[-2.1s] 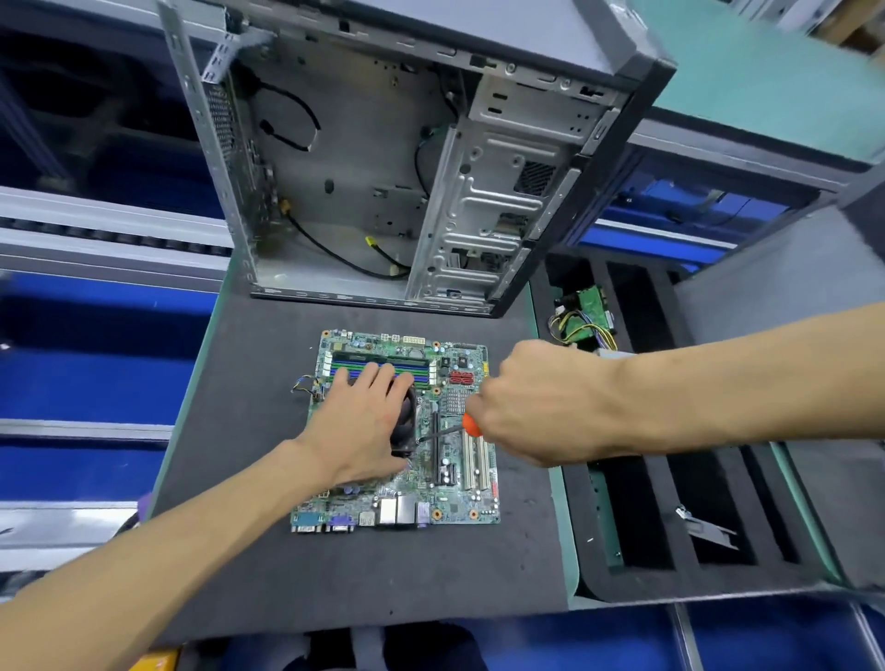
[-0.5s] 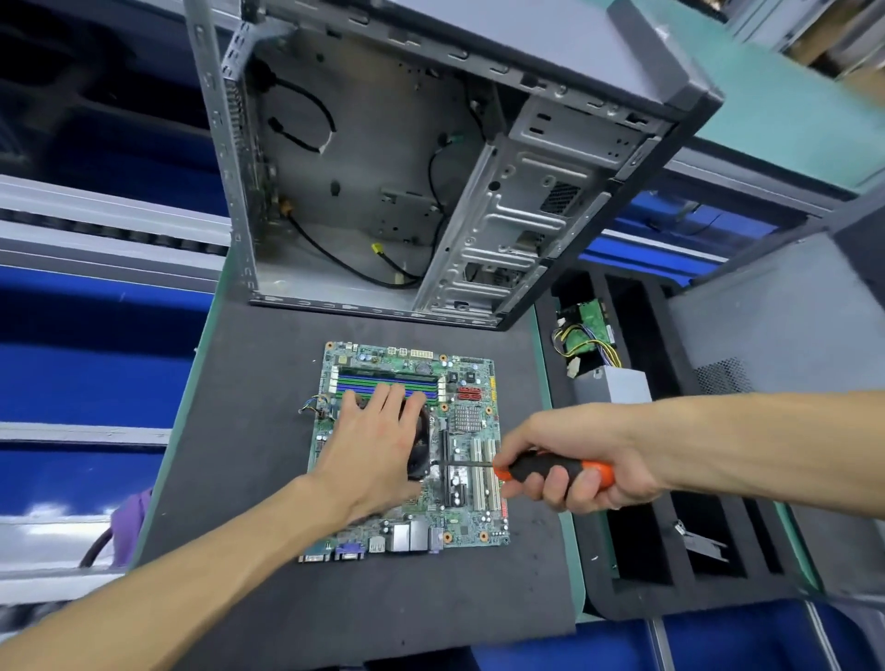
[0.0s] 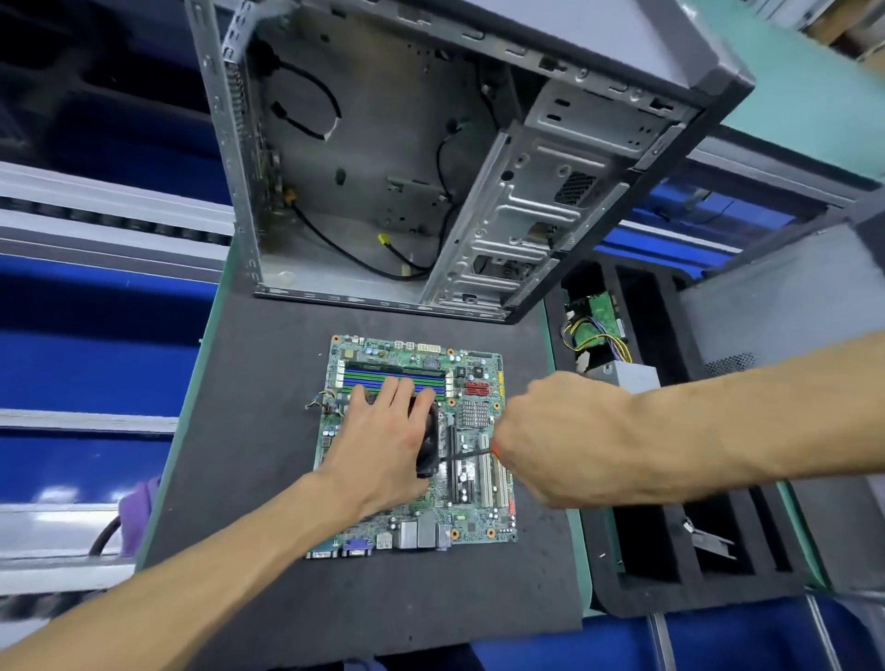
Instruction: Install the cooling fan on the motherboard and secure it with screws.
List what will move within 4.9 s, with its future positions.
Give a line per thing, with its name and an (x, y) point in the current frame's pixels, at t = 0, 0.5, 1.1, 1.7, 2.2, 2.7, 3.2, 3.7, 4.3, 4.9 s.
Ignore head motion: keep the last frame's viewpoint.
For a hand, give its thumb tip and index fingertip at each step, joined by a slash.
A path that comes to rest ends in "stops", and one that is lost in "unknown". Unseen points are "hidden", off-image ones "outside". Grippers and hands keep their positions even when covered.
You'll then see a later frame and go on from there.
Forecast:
orange and black screwdriver: (489, 451) (530, 472) (502, 457) (525, 467) (526, 451) (501, 463) (551, 478) (524, 420) (426, 373) (403, 371)
left hand: (426, 481)/(414, 400) (429, 471)/(421, 398) (417, 483)/(413, 404) (420, 485)/(420, 403) (420, 486)/(415, 401) (421, 489)/(416, 404) (422, 485)/(416, 397) (411, 479)/(402, 362) (389, 434)/(314, 404) (387, 437)/(340, 431)
right hand: (526, 442)/(547, 449) (504, 472)/(499, 510) (536, 446)/(557, 460) (506, 473)/(504, 506) (536, 450)/(561, 457) (515, 459)/(529, 480) (519, 468)/(510, 514) (499, 419)/(520, 430) (410, 373)/(425, 371) (397, 368)/(421, 357)

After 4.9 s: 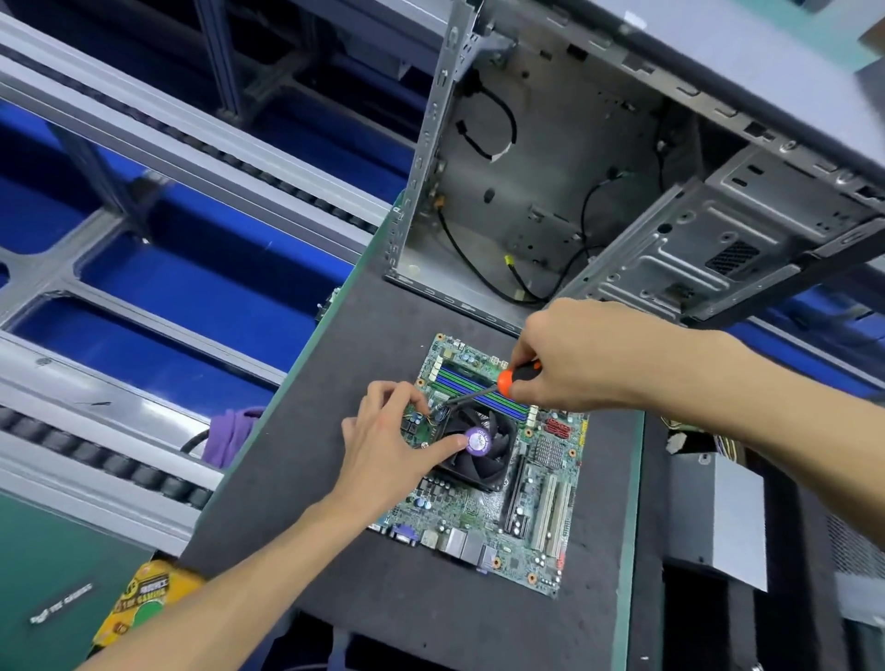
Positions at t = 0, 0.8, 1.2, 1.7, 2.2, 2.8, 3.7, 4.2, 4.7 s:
orange and black screwdriver: (507, 380) (487, 377) (480, 371) (484, 377) (491, 373) (498, 367) (472, 356) (498, 342) (479, 377)
left hand: (467, 439)/(426, 418) (465, 430)/(423, 381) (466, 433)/(416, 367) (536, 487)/(505, 447) (520, 452)/(491, 454) (519, 468)/(506, 440) (518, 457)/(509, 404) (523, 462)/(514, 415) (523, 487)/(509, 446)
right hand: (506, 375)/(527, 374) (491, 380)/(522, 371) (487, 375)/(509, 368) (497, 377)/(525, 367) (509, 384)/(515, 380) (482, 376)/(486, 393) (476, 353)/(515, 352) (473, 371)/(488, 365) (503, 361)/(512, 364)

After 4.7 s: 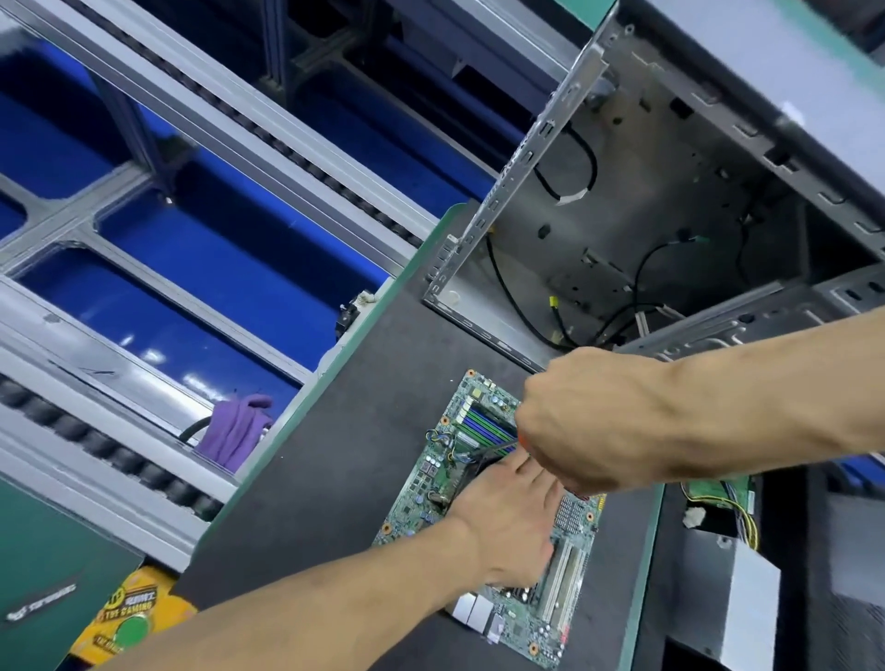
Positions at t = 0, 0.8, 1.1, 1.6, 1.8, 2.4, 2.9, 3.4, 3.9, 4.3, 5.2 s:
orange and black screwdriver: (520, 441) (573, 436) (519, 432) (529, 452) (542, 449) (555, 469) (531, 479) (601, 508) (587, 605) (577, 628) (623, 670)
left hand: (544, 559)/(532, 508) (548, 538)/(552, 469) (549, 533)/(560, 461) (532, 557)/(513, 526) (525, 548)/(514, 526) (552, 547)/(525, 534) (538, 533)/(510, 529) (559, 555)/(550, 517) (496, 559)/(540, 461) (497, 557)/(543, 463) (507, 564)/(529, 458)
right hand: (549, 431)/(557, 434) (542, 457)/(562, 466) (561, 419)/(568, 416) (541, 451)/(566, 477) (511, 454)/(518, 489) (577, 473)/(584, 463) (533, 464)/(546, 493) (592, 489)/(574, 516) (592, 587)/(565, 580) (575, 629)/(570, 620) outside/(614, 656)

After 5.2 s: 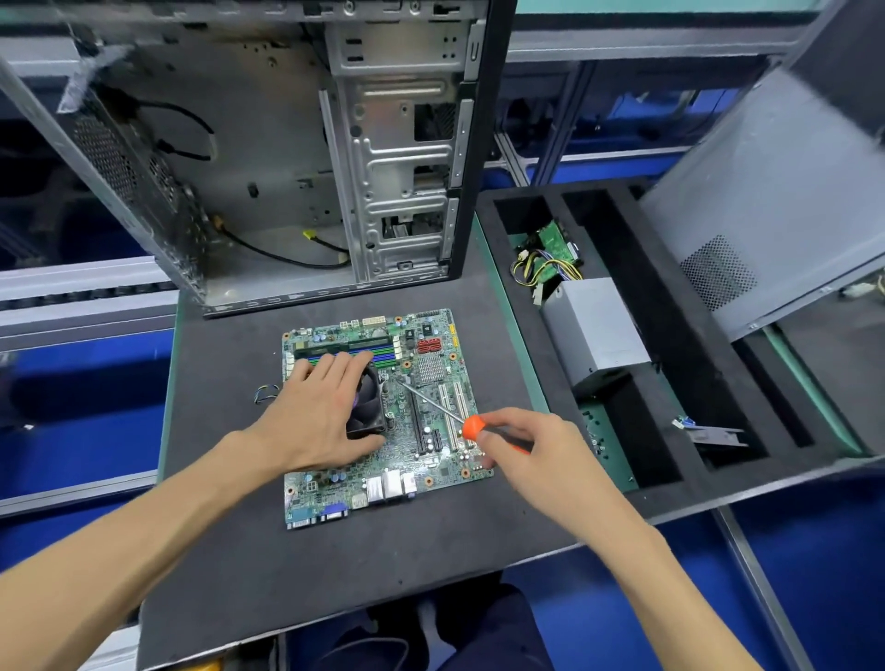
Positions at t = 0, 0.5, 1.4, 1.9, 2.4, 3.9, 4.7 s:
orange and black screwdriver: (476, 429) (467, 426) (439, 393) (422, 373) (388, 391) (452, 390) (428, 388)
left hand: (387, 437)/(360, 356) (390, 437)/(356, 355) (386, 424)/(375, 386) (383, 436)/(361, 366) stops
right hand: (477, 429)/(468, 426) (460, 417)/(473, 424) unknown

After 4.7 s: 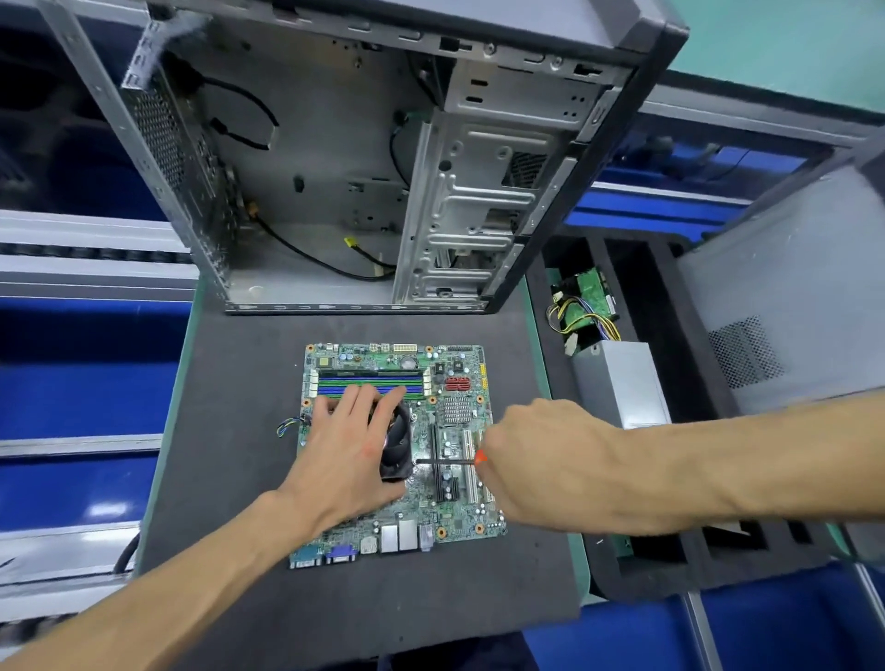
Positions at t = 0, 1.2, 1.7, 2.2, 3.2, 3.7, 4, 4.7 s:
orange and black screwdriver: (478, 459) (449, 424) (487, 446) (594, 478) (566, 476) stops
green motherboard with black cooling fan: (400, 451) (400, 451) (400, 451) (400, 451) (400, 451) (400, 445) (397, 440) (508, 459)
left hand: (399, 486)/(391, 399) (381, 483)/(359, 392) (393, 460)/(369, 386) (514, 464)/(527, 456) (330, 447)/(276, 461) (357, 423)/(320, 454) (281, 411)/(309, 455) (463, 439)/(443, 481)
right hand: (498, 459)/(525, 468) (435, 435)/(434, 444) (482, 440)/(471, 448) (590, 482)/(595, 475) (480, 431)/(498, 439) (479, 410)/(509, 442) (493, 418)/(491, 424) (624, 445)/(621, 451)

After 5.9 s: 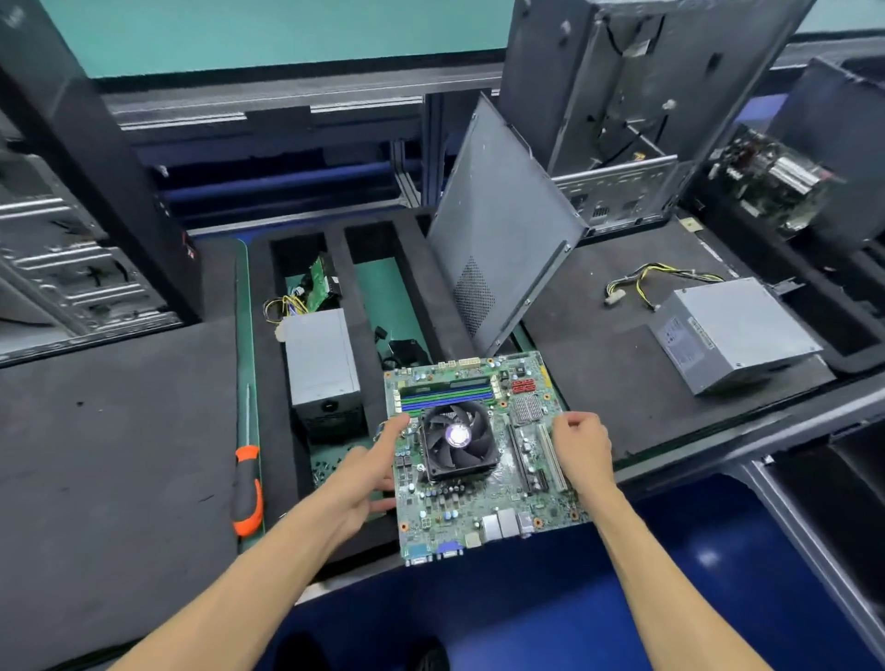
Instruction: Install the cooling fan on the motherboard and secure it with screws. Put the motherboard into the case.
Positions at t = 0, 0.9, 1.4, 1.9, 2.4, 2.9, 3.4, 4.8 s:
green motherboard with black cooling fan: (481, 454) (478, 446) (489, 406) stops
open computer tower case: (76, 221) (76, 221) (76, 221) (76, 221) (53, 228) outside outside outside
left hand: (408, 411)/(400, 455) (413, 413)/(383, 437) (225, 372)/(229, 385) outside outside outside outside outside
right hand: (561, 421)/(564, 431) (538, 413)/(545, 422) (315, 313)/(328, 290) (72, 271)/(143, 236) (112, 256)/(169, 212) (84, 240)/(80, 210) (115, 292)/(150, 284) outside

